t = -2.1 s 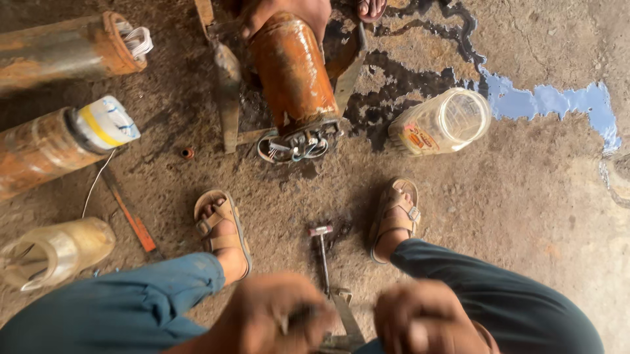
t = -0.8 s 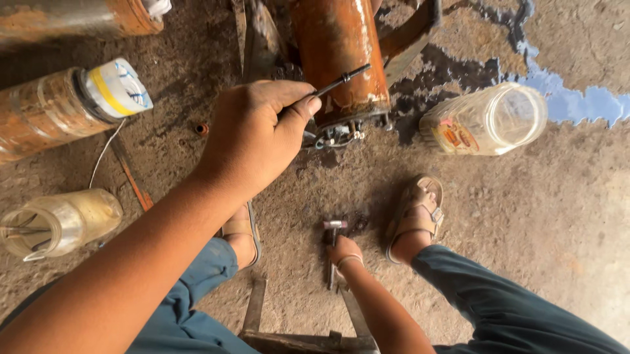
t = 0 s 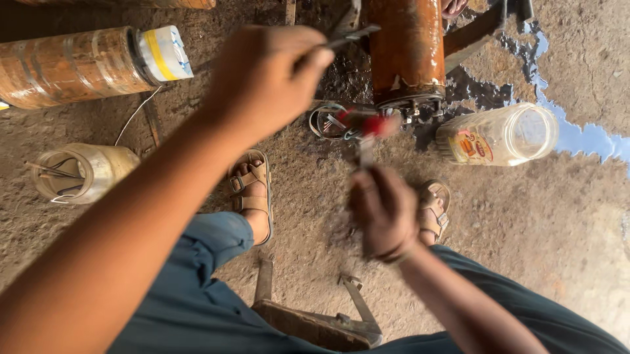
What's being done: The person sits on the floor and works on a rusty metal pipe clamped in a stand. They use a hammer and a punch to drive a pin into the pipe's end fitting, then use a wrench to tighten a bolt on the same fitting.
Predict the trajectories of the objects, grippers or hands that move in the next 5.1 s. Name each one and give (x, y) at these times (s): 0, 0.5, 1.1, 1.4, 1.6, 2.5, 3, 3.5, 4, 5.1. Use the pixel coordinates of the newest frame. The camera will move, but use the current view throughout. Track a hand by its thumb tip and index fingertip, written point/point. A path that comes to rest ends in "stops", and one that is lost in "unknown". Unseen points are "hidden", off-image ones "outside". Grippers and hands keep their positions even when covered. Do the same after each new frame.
red-tipped hammer with metal handle: (366, 146) (505, 53) (482, 52) (461, 57) (599, 33) (493, 40) (473, 160) (317, 244) stops
dark metal hex key: (337, 42) (399, 67) (400, 68) (401, 67) (404, 68) (403, 67) (398, 72) (390, 131) (408, 253) (389, 67)
left hand: (327, 53)/(321, 68) (389, 72)/(375, 84) (389, 72)/(377, 84) (391, 71)/(382, 82) (394, 72)/(381, 84) (391, 71)/(382, 82) (389, 74)/(377, 88) (358, 107)/(351, 133) (404, 272)/(386, 276) (364, 74)/(364, 79)
right hand: (360, 176)/(351, 172) (479, 102)/(476, 85) (471, 97)/(465, 94) (461, 98)/(458, 94) (524, 93)/(512, 87) (489, 106)/(484, 107) (461, 193)/(448, 198) (421, 205)/(433, 177) (412, 286)/(425, 212) (351, 218)/(358, 219)

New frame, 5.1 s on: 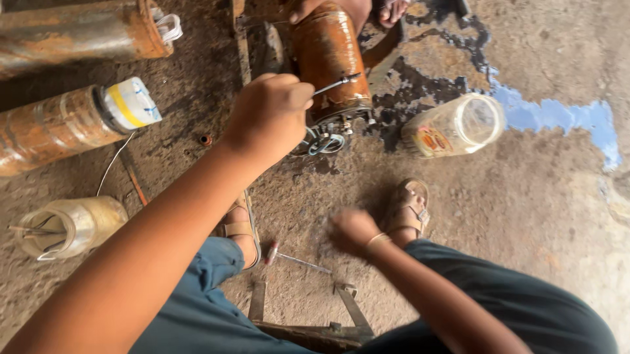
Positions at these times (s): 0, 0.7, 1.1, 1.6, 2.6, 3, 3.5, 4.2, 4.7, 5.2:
red-tipped hammer with metal handle: (293, 260) (281, 258) (287, 219) (227, 166) (231, 189) (256, 163) (247, 163) (323, 191) (314, 220) (309, 235)
dark metal hex key: (325, 88) (323, 96) (230, 115) (228, 184) (231, 188) (235, 191) (234, 199) (275, 193) (200, 125) (196, 141)
left hand: (304, 98)/(305, 102) (316, 103)/(312, 117) (228, 129)/(220, 133) (227, 191)/(231, 203) (229, 195)/(226, 202) (238, 200)/(238, 203) (235, 206)/(242, 207) (271, 194)/(266, 198) (201, 131)/(201, 136) (199, 149)/(200, 157)
right hand: (333, 228)/(340, 228) (298, 265)/(298, 262) (297, 231)/(299, 233) (268, 185)/(271, 192) (266, 190)/(271, 196) (269, 185)/(270, 199) (273, 182)/(275, 196) (325, 205)/(336, 208) (322, 233)/(330, 235) (309, 256)/(319, 252)

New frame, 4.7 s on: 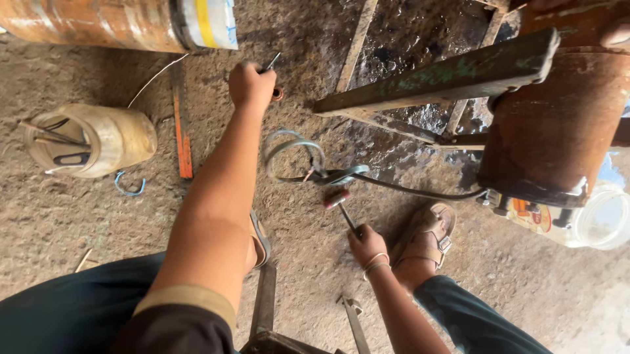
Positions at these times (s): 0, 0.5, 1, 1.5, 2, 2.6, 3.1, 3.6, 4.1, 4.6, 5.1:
red-tipped hammer with metal handle: (345, 212) (333, 225) (359, 263) stops
dark metal hex key: (271, 63) (261, 82) (320, 179) (439, 172) (476, 185) (456, 172) (478, 163) (456, 166) (472, 163) (479, 156) (477, 164)
left hand: (270, 71)/(267, 76) (262, 92)/(259, 101) (322, 154)/(317, 160) (450, 174)/(425, 184) (469, 239)/(467, 228) (472, 230)/(466, 227) (472, 176)/(464, 173) (455, 219)/(453, 209) (467, 177)/(460, 195) (449, 164)/(446, 182) (472, 165)/(470, 177)
right hand: (348, 230)/(354, 234) (326, 247)/(335, 245) (323, 200)/(330, 189) (432, 194)/(416, 194) (463, 197)/(445, 215) (439, 186)/(429, 205) (467, 187)/(442, 201) (459, 183)/(442, 175) (474, 180)/(461, 204) (480, 164)/(465, 177) (501, 166)/(488, 166)

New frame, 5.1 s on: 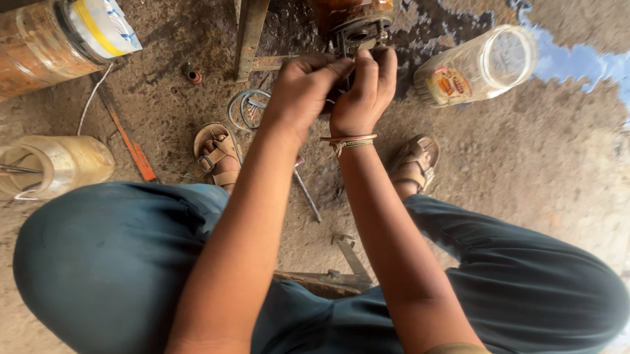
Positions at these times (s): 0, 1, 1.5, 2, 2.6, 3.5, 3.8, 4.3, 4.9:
red-tipped hammer with metal handle: (305, 192) (350, 168) (517, 78) (496, 98) (464, 103) (338, 129) (315, 133) (330, 108) (305, 123)
dark metal hex key: (348, 57) (354, 90) (370, 68) (375, 69) (375, 58) (364, 43) (357, 61) (354, 62) (361, 56)
left hand: (343, 59)/(348, 71) (356, 71)/(362, 80) (372, 56)/(374, 65) (376, 54)/(378, 62) (377, 55)/(380, 63) (367, 48)/(361, 57) outside/(287, 30) (312, 108)/(308, 101) (249, 132)/(255, 126)
right hand: (368, 50)/(361, 57) (331, 143)/(331, 132) (597, 89)/(585, 93) (532, 95)/(551, 85) (478, 103)/(520, 64) (313, 171)/(324, 112) (297, 184)/(300, 111) (254, 187)/(245, 124) (251, 186)/(264, 168)

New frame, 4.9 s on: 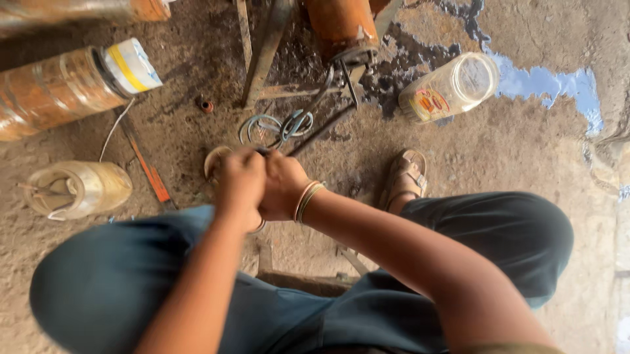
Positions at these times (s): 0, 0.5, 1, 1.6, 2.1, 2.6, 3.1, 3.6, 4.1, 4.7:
red-tipped hammer with metal handle: (305, 143) (352, 123) hidden hidden (460, 81) (352, 125) (302, 144) (408, 108) (276, 144) (294, 153)
dark metal hex key: (349, 85) (351, 97) (343, 94) (335, 97) (343, 87) (336, 91) (335, 82) (332, 83) (342, 85) (340, 87)
left hand: (258, 150)/(263, 146) (363, 116)/(348, 121) (361, 99)/(356, 119) (353, 100)/(356, 121) (283, 84)/(310, 104) (346, 103)/(318, 93) (342, 92)/(350, 113) (336, 92)/(348, 102) (135, 29)/(152, 32) (350, 101)/(351, 123)
right hand: (260, 198)/(270, 183) (302, 162)/(302, 149) (304, 162)/(298, 145) (339, 121)/(325, 123) (436, 64)/(456, 55) (257, 155)/(254, 148) (287, 173)/(288, 170) (392, 96)/(401, 98) (291, 135)/(278, 122) (325, 149)/(303, 158)

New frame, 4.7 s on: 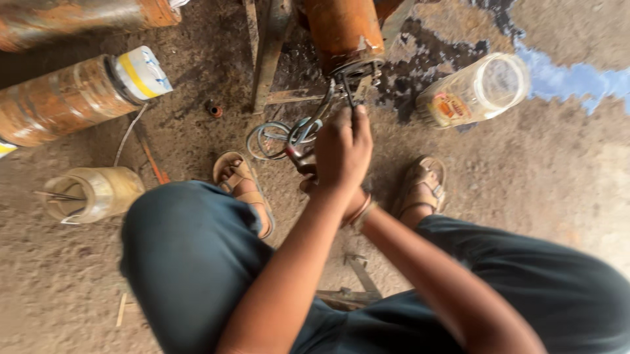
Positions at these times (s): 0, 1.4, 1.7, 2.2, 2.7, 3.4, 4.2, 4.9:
red-tipped hammer with metal handle: (303, 160) (283, 160) (303, 161) (354, 150) (464, 126) (364, 218) (325, 254) (347, 218)
left hand: (361, 108)/(361, 131) (157, 44)/(169, 61) (376, 98)/(357, 116) (365, 97)/(366, 110) (360, 107)/(364, 115) (354, 107)/(346, 116) (366, 103)/(354, 123) (361, 95)/(353, 115)
right hand: (335, 157)/(312, 166) (301, 157)/(302, 139) (322, 139)/(317, 131) (347, 137)/(329, 130) (401, 122)/(404, 114) (327, 153)/(334, 156) (315, 251)/(302, 234) (370, 106)/(360, 135)

